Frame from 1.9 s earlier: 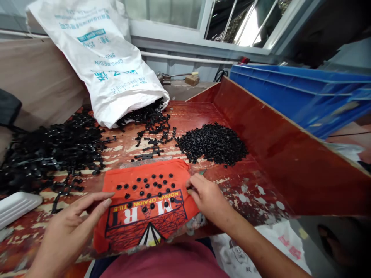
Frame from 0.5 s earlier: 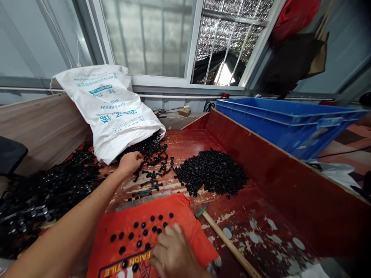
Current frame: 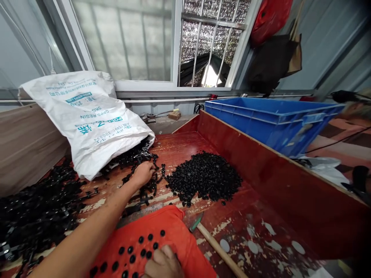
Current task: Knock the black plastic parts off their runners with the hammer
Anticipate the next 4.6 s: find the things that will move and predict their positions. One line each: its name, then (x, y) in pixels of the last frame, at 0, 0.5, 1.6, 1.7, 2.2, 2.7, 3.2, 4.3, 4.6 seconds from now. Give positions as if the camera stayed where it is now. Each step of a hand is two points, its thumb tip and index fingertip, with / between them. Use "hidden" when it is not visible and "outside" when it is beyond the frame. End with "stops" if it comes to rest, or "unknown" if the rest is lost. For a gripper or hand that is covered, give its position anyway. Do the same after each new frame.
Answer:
wooden-handled hammer with green head: (219, 249) (219, 249) (219, 249) (219, 249) (219, 249) (219, 249) (219, 249) (224, 240) outside
branched black plastic runner bunch: (153, 168) (105, 245) outside outside outside outside outside outside outside
left hand: (157, 166)/(156, 163) (115, 218)/(113, 221) outside outside outside outside outside outside outside

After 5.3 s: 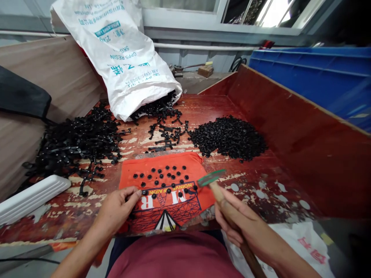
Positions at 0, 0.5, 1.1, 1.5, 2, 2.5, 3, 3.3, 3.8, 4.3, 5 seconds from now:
wooden-handled hammer with green head: (229, 214) (198, 207) (161, 203) (157, 207) (167, 197) (179, 201) (173, 198) stops
branched black plastic runner bunch: (132, 208) (132, 199) (133, 201) (133, 202) (125, 195) (115, 177) (118, 178) (114, 178) (122, 174) (122, 174) (126, 172)
left hand: (143, 193)/(138, 204) (143, 193)/(140, 204) (141, 191)/(139, 205) (140, 191)/(139, 204) (128, 184)/(133, 187) (131, 185)/(127, 176) (125, 174)/(129, 179) (127, 175)/(125, 180) (131, 172)/(124, 180) (132, 172)/(129, 176) (136, 174)/(129, 177)
right hand: (219, 199)/(208, 195) (195, 202)/(181, 193) (169, 203)/(156, 181) (168, 204)/(154, 184) (173, 194)/(163, 169) (181, 200)/(171, 178) (176, 200)/(167, 180) (173, 201)/(164, 184) (174, 202)/(165, 186) stops

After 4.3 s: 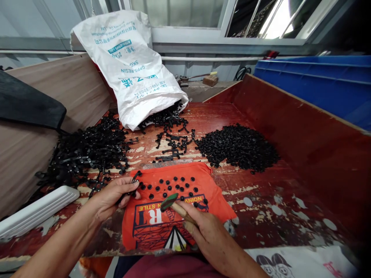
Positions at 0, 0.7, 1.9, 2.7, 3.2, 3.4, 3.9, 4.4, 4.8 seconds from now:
wooden-handled hammer with green head: (189, 219) (187, 217) (162, 197) (174, 192) (187, 203) (189, 203) (188, 202) (172, 192) (171, 192)
left hand: (142, 184)/(137, 187) (145, 186)/(138, 189) (142, 186)/(136, 188) (137, 190)/(135, 184) (144, 187)/(135, 185) (146, 185)/(138, 182) (148, 184)/(138, 182) stops
right hand: (184, 218)/(175, 201) (185, 219)/(176, 201) (159, 197)/(150, 177) (162, 191)/(158, 186) (181, 205)/(176, 203) (183, 206)/(178, 202) (183, 205)/(178, 200) (169, 196)/(162, 177) (168, 197)/(164, 176)

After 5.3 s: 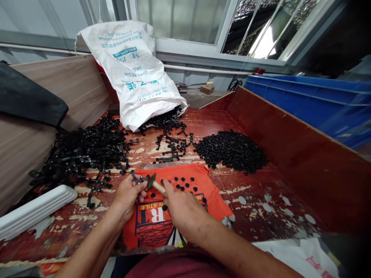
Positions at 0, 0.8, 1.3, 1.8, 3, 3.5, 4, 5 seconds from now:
wooden-handled hammer with green head: (167, 195) (180, 181) (164, 198) (179, 202) (197, 202) (197, 205) (194, 203) (155, 202)
branched black plastic runner bunch: (138, 181) (138, 181) (144, 189) (153, 209) (137, 184) (138, 186) (130, 183) (81, 219)
left hand: (151, 182)/(142, 179) (146, 179)/(141, 178) (155, 186)/(151, 186) (151, 200)/(147, 194) (150, 188)/(138, 193) (153, 189)/(136, 195) (148, 186)/(139, 189) (98, 216)/(81, 237)
right hand: (170, 197)/(167, 181) (175, 183)/(171, 166) (151, 205)/(156, 199) (169, 207)/(164, 207) (194, 201)/(187, 200) (197, 208)/(188, 206) (195, 207)/(189, 210) (153, 204)/(153, 203)

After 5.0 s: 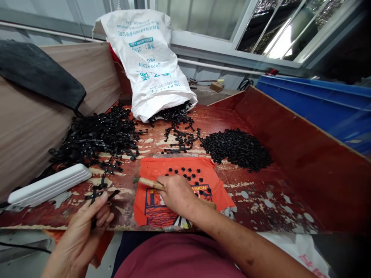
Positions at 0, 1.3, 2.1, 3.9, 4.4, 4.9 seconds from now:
wooden-handled hammer with green head: (163, 188) (205, 202) (201, 205) (219, 196) (224, 196) (224, 198)
branched black plastic runner bunch: (99, 195) (147, 177) (144, 178) hidden hidden hidden
left hand: (114, 193)/(98, 210) (164, 183)/(153, 183) (161, 184)/(150, 186) unknown
right hand: (162, 189)/(161, 189) (206, 205)/(196, 203) (202, 208)/(199, 211) (215, 196)/(204, 177) (221, 194)/(211, 185) (220, 195)/(211, 184)

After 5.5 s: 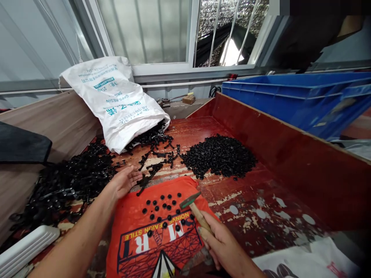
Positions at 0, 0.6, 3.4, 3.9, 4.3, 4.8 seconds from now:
small black plastic runner: (142, 181) (132, 172) (140, 208) (130, 211) (136, 212) (137, 213)
left hand: (139, 165)/(138, 170) (134, 179)/(137, 175) (146, 211)/(140, 213) (131, 209)/(130, 217) (136, 208)/(130, 221) (137, 209)/(134, 219)

